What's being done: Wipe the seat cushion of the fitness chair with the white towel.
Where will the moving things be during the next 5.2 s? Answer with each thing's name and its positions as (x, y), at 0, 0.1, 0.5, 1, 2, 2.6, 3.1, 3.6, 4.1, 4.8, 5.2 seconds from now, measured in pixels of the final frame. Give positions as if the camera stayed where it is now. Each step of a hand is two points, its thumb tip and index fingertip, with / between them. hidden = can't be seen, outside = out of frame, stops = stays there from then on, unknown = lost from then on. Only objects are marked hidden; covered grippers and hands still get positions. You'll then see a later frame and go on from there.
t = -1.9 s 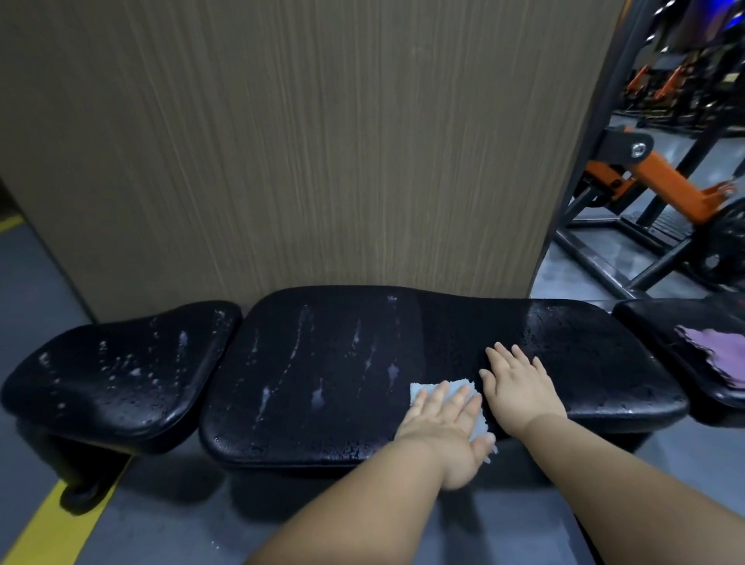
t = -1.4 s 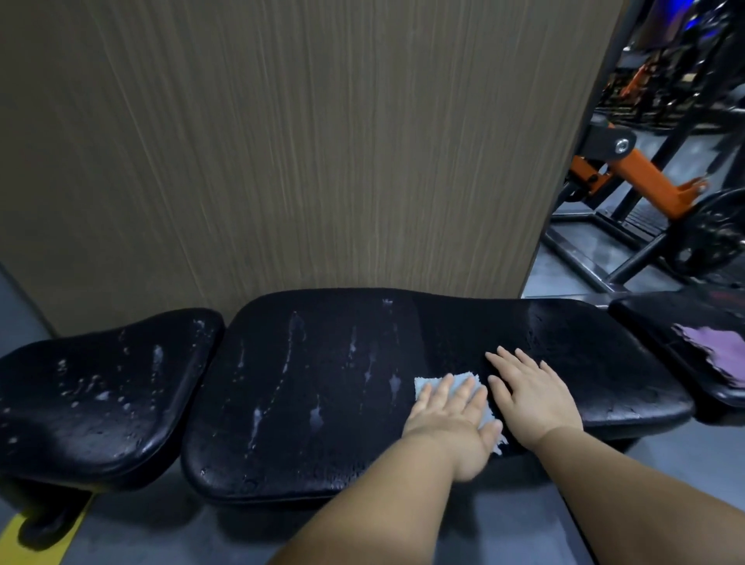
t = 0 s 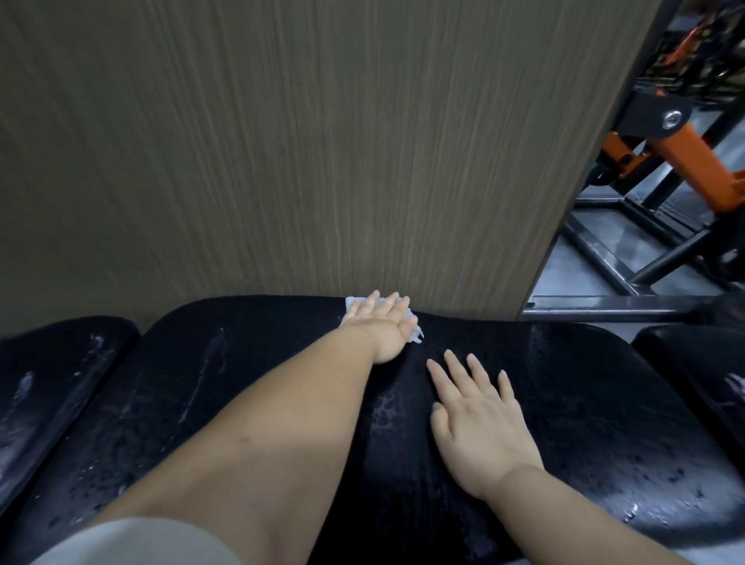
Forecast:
small bluish-white towel: (382, 315) (382, 313) (369, 357) (363, 493) (351, 389) (348, 320) (344, 321) (330, 454) (298, 564) (305, 485) (308, 418)
left hand: (408, 316)/(403, 296) (407, 313)/(404, 294) (399, 366)/(391, 332) (406, 523)/(398, 448) (379, 401)/(381, 360) (372, 328)/(371, 300) (369, 326)/(366, 301) (367, 471)/(363, 412) outside/(346, 506) (338, 500)/(343, 437) (338, 428)/(341, 383)
right hand: (446, 403)/(431, 349) (443, 399)/(429, 348) (432, 387)/(430, 347) (434, 391)/(431, 352) (410, 398)/(401, 356) (398, 383)/(400, 341) (392, 375)/(401, 334) (395, 374)/(405, 339) (387, 407)/(408, 367) (365, 428)/(368, 379) (363, 416)/(361, 368)

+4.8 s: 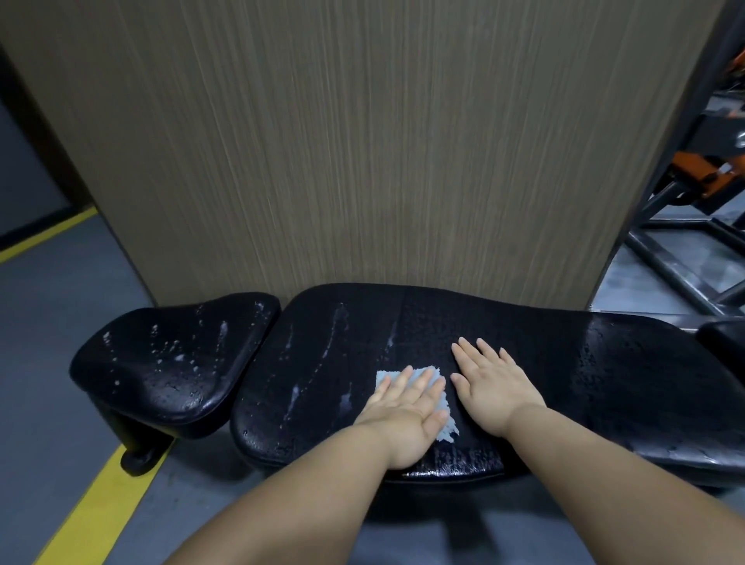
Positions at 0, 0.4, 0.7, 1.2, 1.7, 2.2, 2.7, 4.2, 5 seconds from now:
small bluish-white towel: (414, 400) (412, 362) (411, 339) (414, 300) (411, 299) (399, 377) (382, 446) (387, 293) (362, 420)
left hand: (440, 408)/(440, 374) (436, 368)/(435, 341) (432, 343)/(432, 321) (431, 301)/(431, 286) (429, 300)/(427, 285) (422, 384)/(422, 354) (408, 461)/(413, 414) (404, 293)/(401, 277) (385, 433)/(388, 389)
right hand: (455, 369)/(455, 339) (453, 362)/(449, 332) (449, 355)/(446, 326) (454, 352)/(445, 323) (449, 349)/(444, 322) (450, 353)/(446, 327) (451, 354)/(448, 328) (431, 338)/(432, 312) (431, 341)/(436, 318)

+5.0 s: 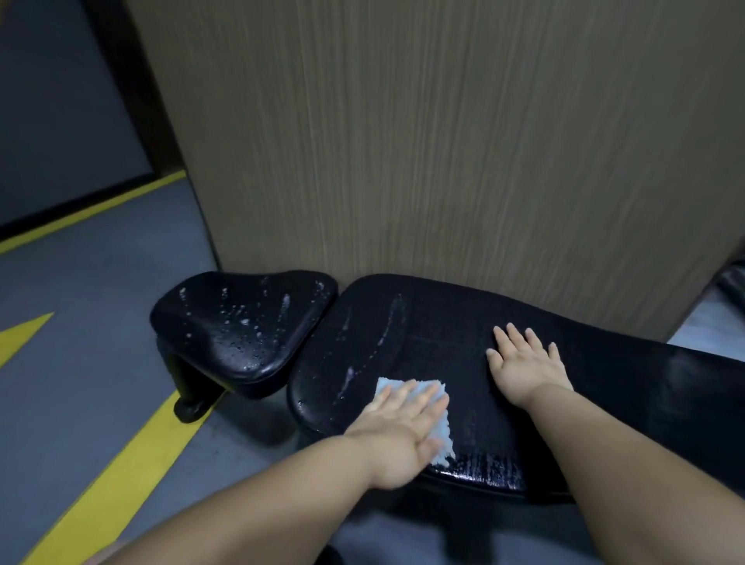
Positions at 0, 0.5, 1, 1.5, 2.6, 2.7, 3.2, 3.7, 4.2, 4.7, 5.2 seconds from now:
small bluish-white towel: (414, 414) (414, 407) (425, 345) (432, 295) (400, 382) (396, 399) (391, 411) (401, 338) (411, 289) (405, 297) (387, 372)
left hand: (438, 430)/(445, 388) (437, 419)/(445, 383) (445, 353)/(450, 327) (448, 298)/(450, 281) (421, 393)/(429, 359) (418, 411)/(426, 373) (412, 423)/(426, 387) (418, 345)/(426, 321) (426, 292)/(428, 277) (422, 301)/(422, 283) (407, 382)/(412, 349)
right hand: (492, 347)/(498, 325) (479, 362)/(478, 334) (475, 359)/(472, 330) (480, 352)/(471, 323) (473, 351)/(475, 326) (472, 354)/(479, 330) (455, 368)/(457, 338) (444, 351)/(448, 323) stops

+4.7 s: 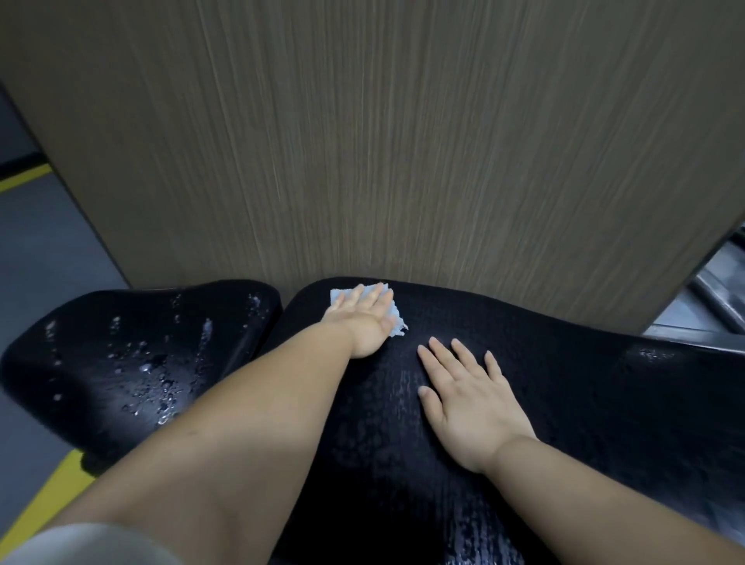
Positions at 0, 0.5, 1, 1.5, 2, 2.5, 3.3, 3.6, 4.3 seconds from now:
small bluish-white towel: (367, 308) (352, 423) (323, 516) (340, 403) (350, 327) (349, 292) (301, 456) (291, 475) (312, 352)
left hand: (388, 312)/(386, 288) (381, 438)/(384, 386) (356, 536)/(370, 462) (366, 412)/(372, 369) (372, 331)/(374, 304) (366, 293)/(367, 272) (328, 470)/(340, 410) (320, 488)/(333, 426) (332, 357)/(340, 324)
right hand: (428, 383)/(421, 338) (424, 380)/(423, 340) (425, 382)/(425, 343) (422, 380)/(424, 340) (402, 373)/(413, 331) (399, 370)/(407, 327) stops

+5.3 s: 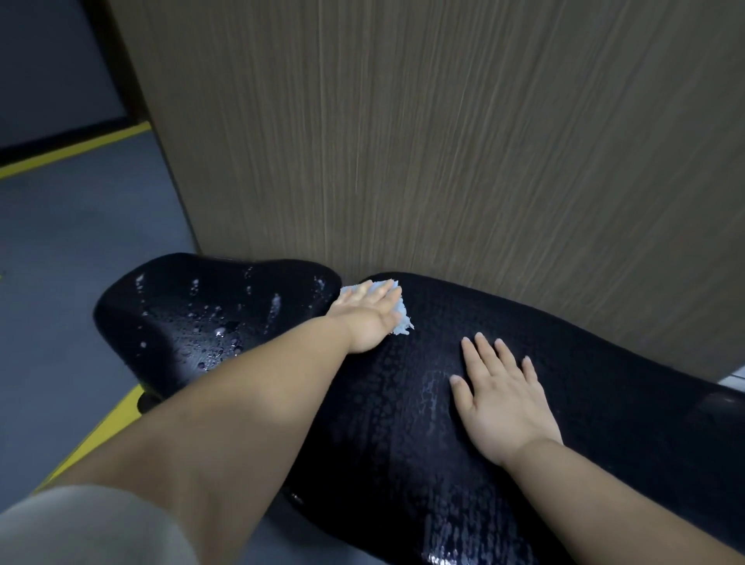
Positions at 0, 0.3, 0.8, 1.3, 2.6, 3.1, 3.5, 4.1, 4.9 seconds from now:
small bluish-white towel: (375, 305) (348, 349) (311, 431) (310, 498) (326, 407) (345, 321) (350, 318) (352, 308) (359, 300)
left hand: (394, 308)/(397, 284) (369, 357)/(375, 324) (334, 445)/(346, 391) (345, 526)/(343, 446) (301, 456)/(303, 390) (325, 386)/(310, 347) (327, 383)/(312, 352) (326, 385)/(312, 343) (349, 333)/(328, 300)
right hand: (458, 370)/(468, 332) (457, 371)/(469, 334) (461, 375)/(475, 341) (454, 422)/(473, 379) (297, 423)/(289, 386) (337, 320)/(333, 295) (324, 306)/(334, 294) (317, 324)/(333, 299) (345, 302)/(336, 285)

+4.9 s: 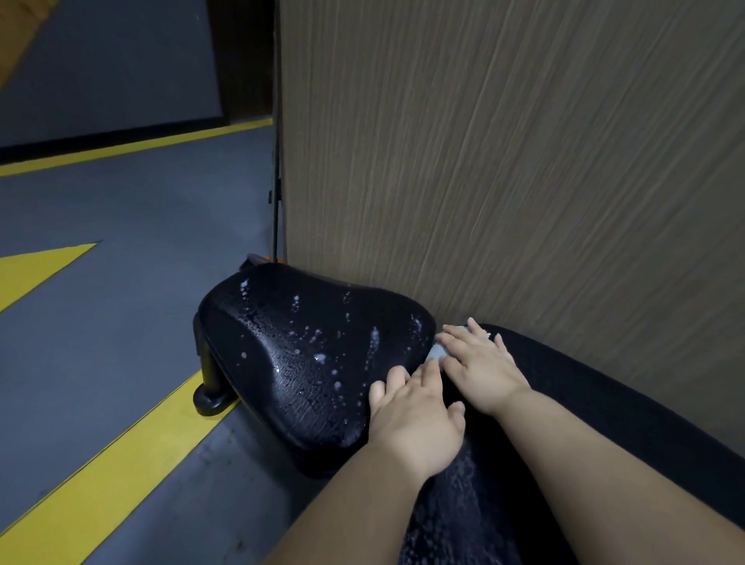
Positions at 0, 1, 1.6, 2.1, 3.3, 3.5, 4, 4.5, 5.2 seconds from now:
small bluish-white towel: (459, 351) (417, 420) (406, 453) (391, 477) (408, 485) (401, 488) (389, 486) (402, 539) outside
left hand: (460, 392)/(435, 348) (380, 514)/(378, 459) (377, 468)/(388, 428) (357, 484)/(379, 443) (408, 461)/(381, 449) (400, 470)/(379, 466) (378, 461)/(380, 473) (401, 531)/(368, 518) (421, 562)/outside
right hand: (445, 351)/(434, 329) (385, 427)/(401, 384) (377, 470)/(377, 414) (370, 504)/(385, 421) outside/(532, 476) outside/(536, 474) outside/(535, 472) (520, 545)/(534, 471) (518, 542)/(531, 470)

